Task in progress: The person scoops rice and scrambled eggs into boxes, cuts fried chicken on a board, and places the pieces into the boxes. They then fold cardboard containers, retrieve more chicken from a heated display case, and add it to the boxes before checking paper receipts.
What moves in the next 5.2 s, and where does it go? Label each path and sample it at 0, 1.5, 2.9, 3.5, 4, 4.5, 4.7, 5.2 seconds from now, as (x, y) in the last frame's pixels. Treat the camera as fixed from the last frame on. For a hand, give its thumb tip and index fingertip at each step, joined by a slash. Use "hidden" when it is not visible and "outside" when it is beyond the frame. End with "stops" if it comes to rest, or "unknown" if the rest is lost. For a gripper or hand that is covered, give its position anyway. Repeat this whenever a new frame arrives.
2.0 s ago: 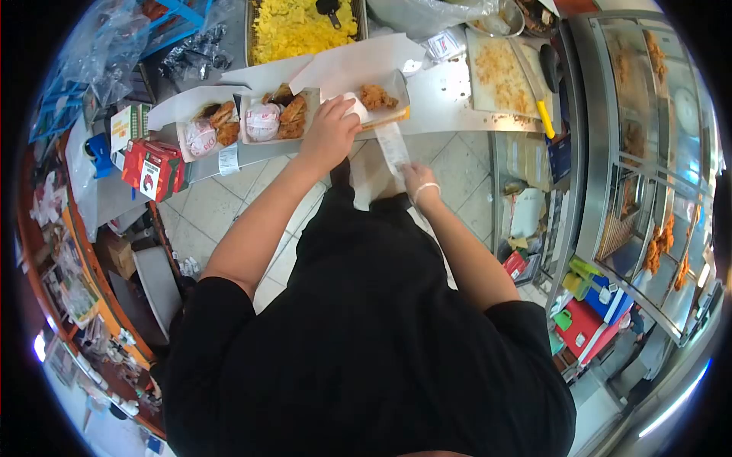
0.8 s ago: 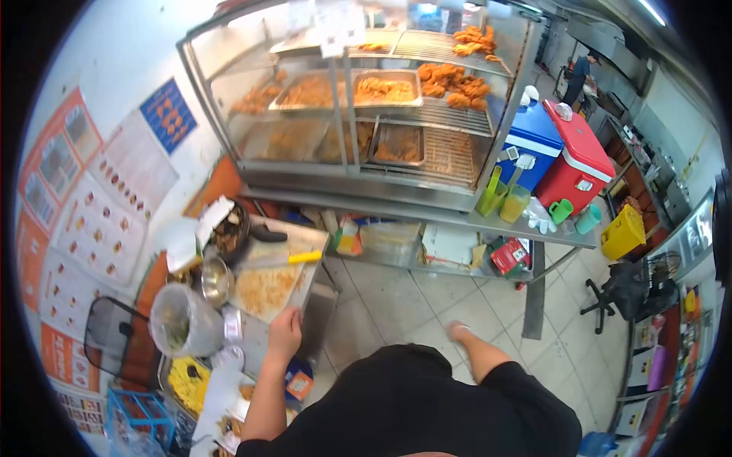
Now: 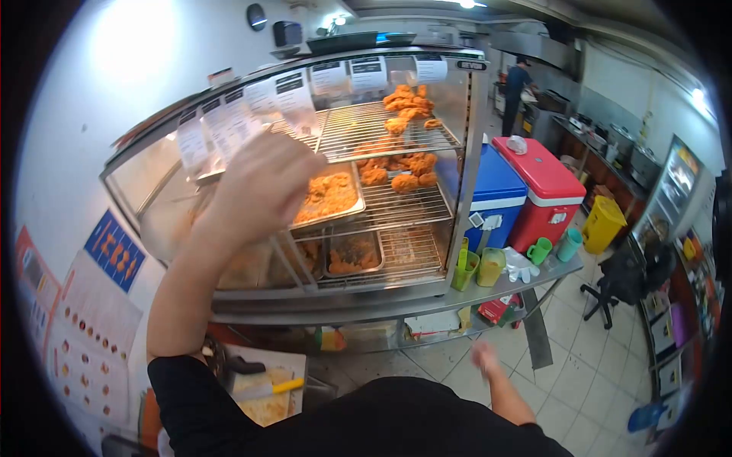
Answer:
folding cardboard box, white inside and blue outside: hidden hidden hidden (134, 204) (297, 387) outside outside hidden
paper order receipt: (430, 69) (450, 85) (428, 70) stops
left hand: (297, 163)/(315, 152) (377, 241)/(376, 239) (118, 59)/(122, 64) (38, 226)/(49, 227) (321, 456)/(323, 453) outside outside unknown
right hand: (475, 343)/(474, 342) (439, 109)/(432, 104) (390, 140)/(383, 131) (214, 342)/(215, 319) (315, 352)/(299, 346) (375, 433)/(359, 432) outside unknown

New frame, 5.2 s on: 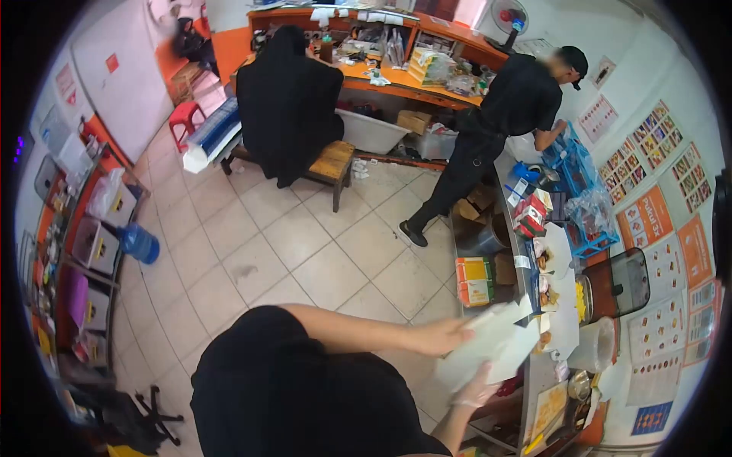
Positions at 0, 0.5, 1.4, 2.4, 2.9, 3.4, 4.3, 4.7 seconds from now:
folding cardboard box, white inside and blue outside: (489, 346) (465, 381) (465, 452) outside outside (511, 429) (546, 404) (557, 371)
left hand: (475, 334)/(488, 320) (480, 338)/(487, 347) outside outside outside (538, 431)/(540, 431) (553, 409)/(551, 408) (548, 405)/(557, 399)
right hand: (487, 358)/(502, 356) (467, 369)/(487, 358) outside outside outside (503, 438)/(513, 428) (566, 431)/(563, 427) unknown

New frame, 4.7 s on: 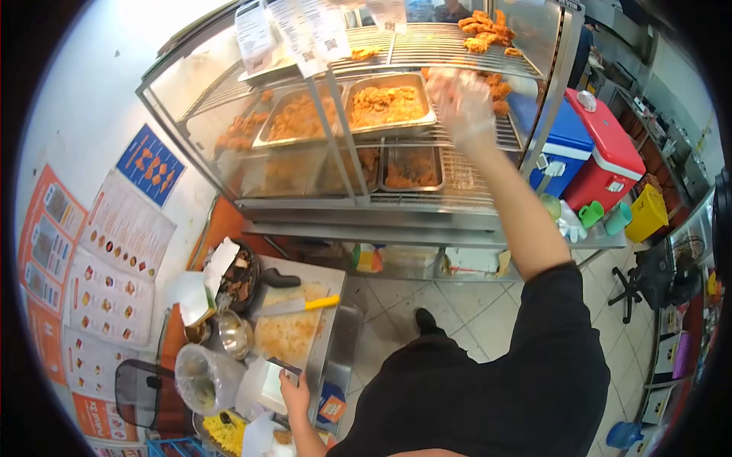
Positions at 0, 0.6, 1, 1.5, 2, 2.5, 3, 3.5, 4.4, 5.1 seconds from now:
piece of fried chicken: hidden hidden (507, 16) (283, 281) (250, 323) (280, 317) (297, 323) stops
knife with yellow handle: (297, 306) (297, 306) (297, 306) (297, 306) (289, 308) (297, 294) (297, 311) (302, 312) (302, 321) (304, 313)
left hand: (301, 373)/(284, 369) (286, 384)/(266, 377) (285, 354)/(278, 343) (252, 360)/(249, 353) (262, 351)/(260, 348) (291, 321)/(274, 318) (287, 328)/(268, 319) (277, 328)/(266, 322) (278, 333)/(269, 332) (266, 344)/(253, 338)
right hand: (442, 88)/(445, 82) (493, 40)/(492, 33) (515, 10)/(514, 9) (300, 289)/(298, 276) (314, 307)/(305, 296) (315, 276)/(316, 271) (303, 292)/(314, 286) (313, 299)/(328, 291) (304, 303)/(323, 296) (309, 309)/(317, 301)

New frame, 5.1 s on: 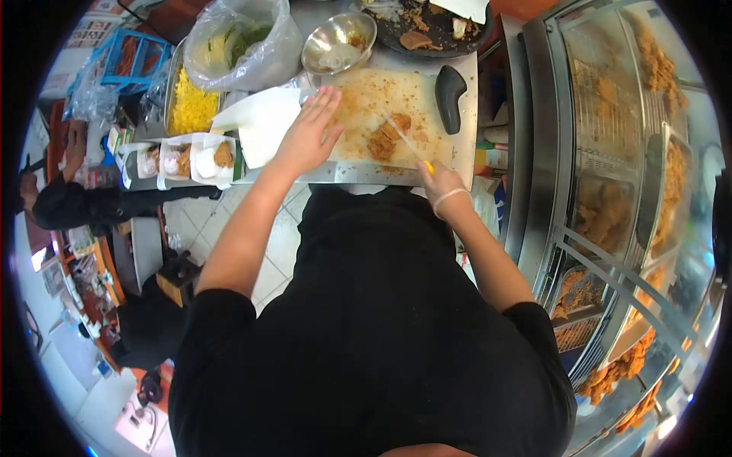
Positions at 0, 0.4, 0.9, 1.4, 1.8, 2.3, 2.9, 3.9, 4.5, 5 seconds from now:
folding cardboard box, white inside and blue outside: (265, 126) (265, 126) (265, 126) (274, 134) (281, 140) (274, 139) stops
piece of fried chicken: (389, 136) (386, 137) (382, 132) (299, 133) (298, 143) stops
knife with yellow handle: (406, 139) (423, 114) stops
rice ball wrapped in white paper: hidden hidden hidden hidden hidden hidden hidden (382, 371) (244, 182) (274, 138)
paper order receipt: hidden hidden hidden hidden hidden hidden (691, 329) outside (379, 271) (365, 216)
left hand: (342, 124)/(343, 97) (248, 202)/(251, 197) (201, 220)/(205, 216) (264, 167)/(267, 159) (283, 188)/(285, 180) (404, 304)/(412, 296) (414, 321)/(416, 302) (363, 391)/(402, 363) (249, 196)/(234, 167) (281, 146)/(262, 126)
right hand: (416, 166)/(429, 165) (372, 141)/(382, 106) (358, 122)/(365, 118) (292, 143)/(283, 133) (457, 290)/(470, 291) (549, 432)/(551, 440) (583, 395)/(591, 394) outside (382, 258)/(380, 261) (352, 193)/(347, 195)

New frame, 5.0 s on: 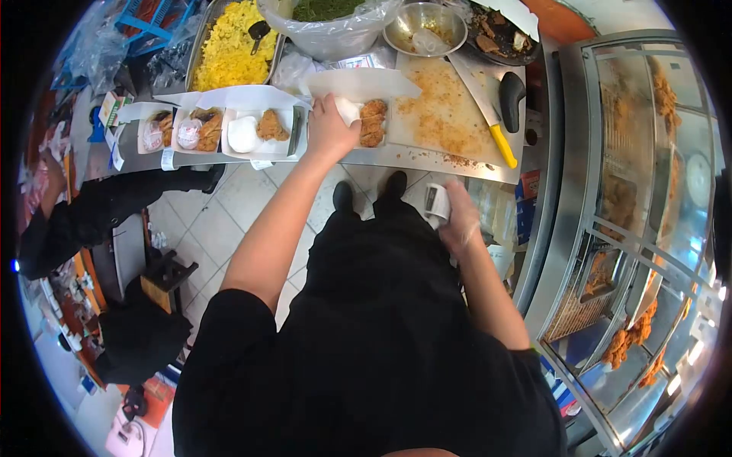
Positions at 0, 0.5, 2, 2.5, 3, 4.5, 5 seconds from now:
paper order receipt: (437, 203) (396, 155) (311, 197) (303, 162) hidden (252, 200) hidden
left hand: (357, 122)/(333, 96) (383, 145)/(378, 141) (317, 148)/(323, 135) (314, 144)/(317, 138) (90, 72)/(92, 61) outside (361, 115)/(370, 107)
right hand: (451, 176)/(440, 179) (386, 139)/(386, 138) (337, 213)/(327, 215) (331, 169)/(323, 181) (399, 195)/(399, 194) (331, 304)/(332, 304) (292, 340)/(292, 341)

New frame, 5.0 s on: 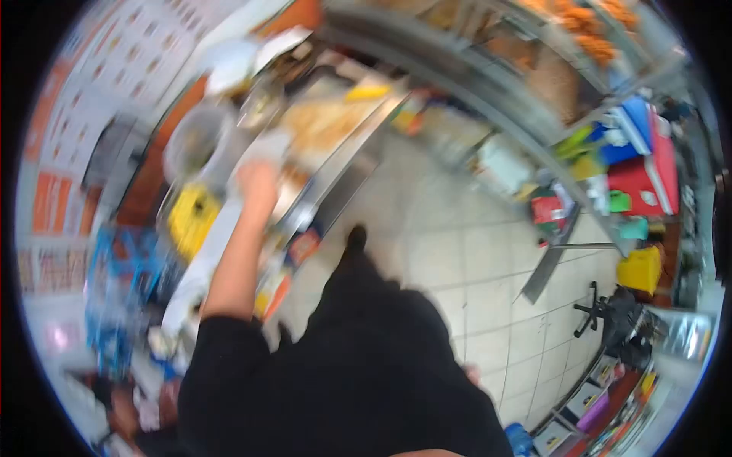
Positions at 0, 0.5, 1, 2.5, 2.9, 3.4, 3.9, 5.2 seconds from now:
paper order receipt: hidden hidden hidden hidden hidden hidden outside (483, 125)
left hand: (272, 166)/(270, 158) (418, 183)/(418, 185) (497, 90)/(517, 102) unknown
right hand: (450, 370)/(452, 371) (480, 285)/(477, 284) (616, 82)/(612, 81) (637, 61)/(631, 57) unknown

